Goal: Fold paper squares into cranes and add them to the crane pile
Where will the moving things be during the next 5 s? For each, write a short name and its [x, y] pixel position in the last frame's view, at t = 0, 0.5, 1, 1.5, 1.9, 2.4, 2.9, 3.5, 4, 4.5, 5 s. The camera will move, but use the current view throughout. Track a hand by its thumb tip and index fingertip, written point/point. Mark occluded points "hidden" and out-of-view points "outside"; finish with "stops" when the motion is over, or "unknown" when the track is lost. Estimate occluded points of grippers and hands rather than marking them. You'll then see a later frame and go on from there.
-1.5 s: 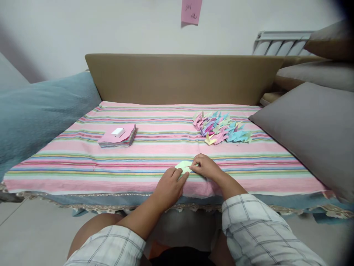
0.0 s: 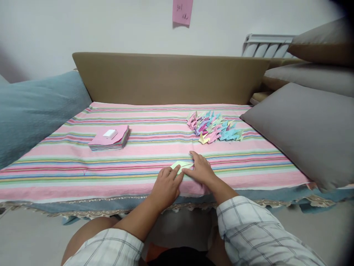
left hand: [177, 187]/[185, 172] [177, 187]/[185, 173] [177, 187]/[184, 173] [176, 186]/[185, 173] [173, 187]/[179, 173] [169, 186]/[167, 176] [171, 178]/[171, 171] [176, 188]/[182, 176] [176, 187]/[181, 175] [176, 187]/[182, 176] [171, 175]/[171, 176]
right hand: [184, 169]/[190, 152] [192, 166]/[191, 152] [200, 161]/[193, 155] [184, 169]/[180, 165] [183, 170]/[179, 165] [184, 170]/[180, 166] [183, 170]/[180, 166] [184, 169]/[180, 165] [192, 166]/[188, 160] [191, 164]/[183, 164] [189, 166]/[186, 167]

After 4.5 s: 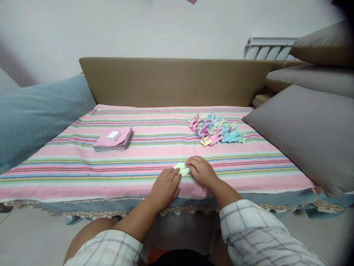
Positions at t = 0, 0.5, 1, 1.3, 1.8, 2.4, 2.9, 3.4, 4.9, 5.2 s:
left hand: [177, 189]/[183, 177] [173, 177]/[172, 177] [172, 174]/[171, 165] [170, 172]/[171, 162] [173, 174]/[175, 170] [175, 176]/[179, 170] [175, 176]/[176, 173] [174, 176]/[176, 171] [175, 176]/[174, 164] [176, 172]/[175, 159]
right hand: [192, 166]/[185, 165] [190, 168]/[188, 169] [189, 173]/[184, 164] [186, 169]/[184, 166] [184, 171]/[184, 163] [183, 170]/[180, 172] [183, 169]/[179, 166] [183, 168]/[177, 162] [181, 165]/[178, 160] [178, 164]/[179, 160]

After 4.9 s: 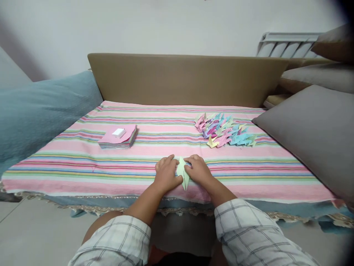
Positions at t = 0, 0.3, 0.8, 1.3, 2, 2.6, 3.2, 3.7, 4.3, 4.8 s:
light green origami paper: [183, 172] [184, 174] [181, 181] [181, 183] [182, 189] [183, 184] stops
left hand: [179, 177]/[179, 165] [181, 173]/[180, 160] [185, 167]/[180, 171] [183, 166]/[178, 170] [186, 170]/[182, 174] [181, 165]/[178, 168] stops
right hand: [187, 166]/[183, 160] [184, 165]/[184, 161] [184, 162]/[183, 165] [183, 164]/[183, 169] [182, 165]/[186, 172] [182, 167]/[183, 170] [182, 166]/[181, 171] stops

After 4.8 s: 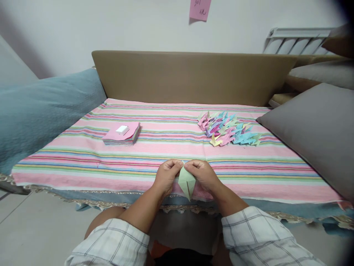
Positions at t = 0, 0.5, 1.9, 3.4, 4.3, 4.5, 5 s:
left hand: [184, 163]/[181, 166] [185, 164]/[182, 168] [183, 161]/[181, 165] [186, 164]/[182, 169] [186, 164]/[182, 168] [186, 164]/[182, 168] [189, 168]/[185, 171]

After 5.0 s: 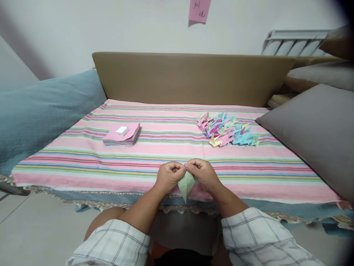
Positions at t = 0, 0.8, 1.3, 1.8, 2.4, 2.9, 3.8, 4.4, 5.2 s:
light green origami paper: [186, 184] [188, 183] [188, 182] [191, 178] [183, 173] [177, 176] [179, 166] [180, 161] [180, 179]
left hand: [189, 169]/[184, 171] [188, 170]/[185, 172] [188, 166]/[185, 173] [191, 171]/[189, 177] [183, 162]/[181, 164] [177, 157]/[171, 165] [182, 163]/[178, 160] [180, 160]/[178, 161] [177, 159]/[174, 165]
right hand: [185, 166]/[185, 168] [188, 161]/[188, 165] [189, 160]/[189, 165] [192, 157]/[192, 163] [184, 164]/[185, 169] [179, 171]/[180, 174] [183, 166]/[183, 165] [184, 168]/[181, 165] [180, 168]/[181, 172]

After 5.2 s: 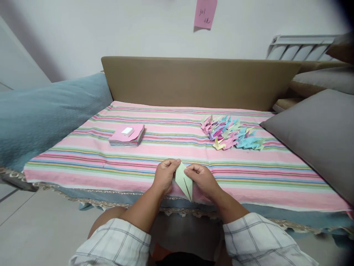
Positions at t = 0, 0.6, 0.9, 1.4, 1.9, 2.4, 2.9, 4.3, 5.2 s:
light green origami paper: [184, 180] [188, 183] [188, 183] [188, 175] [183, 167] stops
left hand: [181, 160]/[178, 166] [185, 163]/[183, 167] [188, 166]/[184, 167] [192, 179]/[185, 169] [173, 163]/[171, 158] [189, 196]/[189, 170] [180, 192]/[184, 169] [173, 162]/[176, 164] [183, 176]/[183, 172]
right hand: [184, 170]/[185, 173] [188, 165]/[186, 170] [189, 164]/[188, 167] [195, 158]/[196, 159] [193, 162]/[195, 165] [189, 169]/[183, 162] [190, 175]/[184, 166] [188, 175]/[185, 171] [188, 175]/[187, 171]

